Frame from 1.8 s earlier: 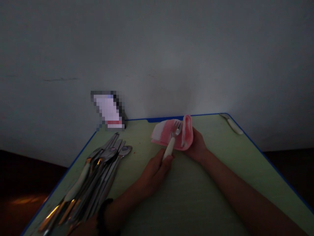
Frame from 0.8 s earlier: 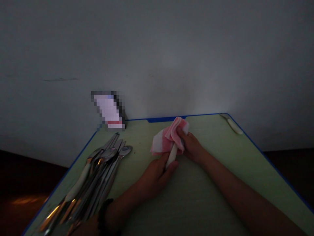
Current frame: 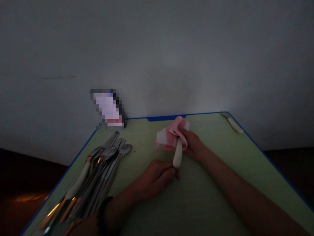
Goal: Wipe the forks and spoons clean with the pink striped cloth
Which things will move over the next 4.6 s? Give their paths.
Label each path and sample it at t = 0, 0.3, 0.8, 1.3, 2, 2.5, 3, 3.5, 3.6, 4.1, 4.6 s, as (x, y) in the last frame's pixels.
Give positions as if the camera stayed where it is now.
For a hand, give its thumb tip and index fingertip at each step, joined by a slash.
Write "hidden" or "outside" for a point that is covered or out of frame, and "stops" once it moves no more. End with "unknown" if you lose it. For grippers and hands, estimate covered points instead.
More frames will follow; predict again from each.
white-handled fork: (179, 146) (180, 146) (180, 146) (180, 146) (180, 146) (180, 147) (180, 147) (174, 151) (174, 150) (175, 148) (179, 147)
left hand: (175, 170)/(178, 182) (176, 170)/(182, 180) (178, 172)/(182, 181) (179, 173)/(181, 182) (180, 175)/(177, 184) (180, 175)/(175, 184) (180, 177)/(177, 184) (179, 172)/(176, 176) (177, 167)/(175, 174) (175, 161)/(179, 161) (176, 163)/(177, 167)
right hand: (179, 126)/(176, 132) (178, 127)/(175, 132) (178, 126)/(175, 132) (178, 127)/(175, 133) (178, 127)/(175, 132) (177, 128)/(175, 132) (177, 127)/(176, 134) (175, 131)/(177, 141) (175, 132)/(177, 144) (177, 129)/(182, 141) unknown

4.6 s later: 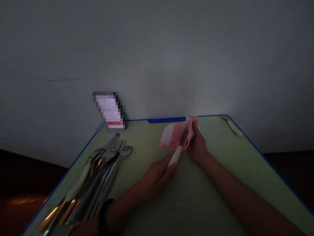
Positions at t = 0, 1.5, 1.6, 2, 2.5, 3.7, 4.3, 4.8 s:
pink and white striped cloth: hidden (177, 136) (179, 136) (174, 139) (176, 139) (171, 138) (173, 139) (170, 141)
white-handled fork: (179, 149) (174, 145) (174, 145) (174, 148) (172, 145) (176, 151) (179, 150) (178, 153)
left hand: (177, 165)/(177, 169) (175, 161)/(176, 161) (174, 161)/(175, 163) (176, 163)/(177, 158) (175, 160)/(176, 153) (179, 167)/(177, 162) (180, 172)/(177, 177) (180, 172)/(174, 177)

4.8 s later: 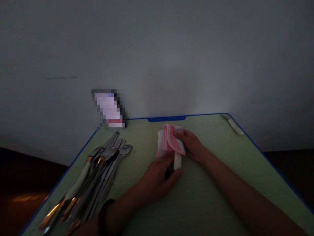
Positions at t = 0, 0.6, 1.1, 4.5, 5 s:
pink and white striped cloth: (170, 140) (173, 137) (175, 135) (182, 140) (180, 140)
left hand: (180, 170)/(174, 176) (181, 172)/(175, 177) (181, 173)/(177, 176) (182, 179)/(178, 179) (182, 177)/(178, 178)
right hand: (175, 134)/(172, 134) (178, 131)/(177, 130) (183, 125)/(177, 127) (184, 129)/(182, 135) (183, 131)/(180, 133)

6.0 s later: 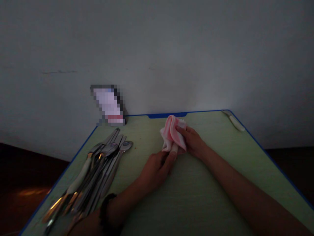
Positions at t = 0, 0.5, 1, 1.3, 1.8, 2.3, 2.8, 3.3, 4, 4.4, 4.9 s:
pink and white striped cloth: (173, 134) (180, 127) (171, 130) (175, 129) (174, 133) (181, 159) (201, 152) (192, 164) (191, 160) (197, 147) (186, 149)
white-handled fork: (176, 144) (181, 141) (173, 142) (177, 137) (173, 132) (172, 154) (176, 148) (176, 155) (174, 146) (172, 140) (166, 141)
left hand: (176, 154)/(172, 169) (177, 156)/(175, 165) (173, 148)/(171, 161) (174, 152)/(175, 161) (167, 143)/(166, 153) (161, 141)/(161, 164) (164, 143)/(162, 160) (168, 149)/(168, 163) (169, 149)/(172, 162) (167, 143)/(169, 155) (169, 145)/(167, 141)
right hand: (178, 127)/(174, 130) (190, 119)/(182, 124) (178, 126)/(172, 132) (181, 125)/(175, 131) (177, 129)/(174, 135) (174, 156)/(177, 160) (200, 150)/(198, 154) (188, 159)/(192, 164) (183, 154)/(190, 160) (192, 142)/(197, 147) (182, 141)/(184, 148)

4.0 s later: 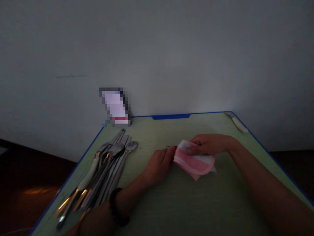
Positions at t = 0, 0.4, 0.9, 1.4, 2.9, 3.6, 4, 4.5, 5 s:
pink and white striped cloth: (195, 160) (201, 148) (190, 150) (183, 147) hidden (176, 131) (181, 131) (183, 128) (175, 136)
white-handled fork: (178, 147) (176, 141) (171, 142) (163, 139) (178, 143) (177, 145) (179, 146) (170, 137) (182, 140)
left hand: (174, 149)/(177, 162) (171, 143)/(174, 155) (173, 145)/(171, 142) (167, 140)/(167, 149) (179, 151)/(180, 156) (178, 150)/(181, 157) (179, 152)/(183, 155) (169, 146)/(173, 145) (178, 154)/(180, 140)
right hand: (188, 155)/(194, 160) (196, 143)/(200, 148) (186, 141)/(188, 149) (184, 140)/(184, 146) unknown

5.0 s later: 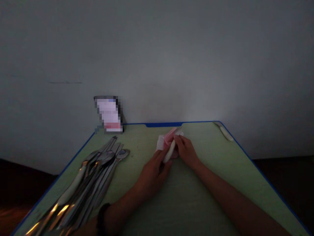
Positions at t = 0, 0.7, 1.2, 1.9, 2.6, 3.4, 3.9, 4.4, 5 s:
white-handled fork: (171, 147) (211, 130) (213, 133) (218, 131) (216, 128) (219, 133) stops
white-handled fork with gold trim: (79, 177) (79, 177) (79, 177) (79, 177) (79, 177) (79, 177) (72, 183) (63, 190) (73, 161)
left hand: (168, 162)/(170, 147) (170, 168)/(173, 169) (170, 168)/(173, 170) (170, 169)/(173, 171) (170, 169)/(173, 172) (112, 157)/(107, 158) (110, 173)/(102, 155) (93, 169)/(88, 168) (89, 157)/(82, 168)
right hand: (173, 135)/(170, 142) (206, 130)/(212, 124) (214, 136)/(218, 136) (217, 133)/(220, 132) (211, 128)/(212, 128) (170, 144)/(171, 145) stops

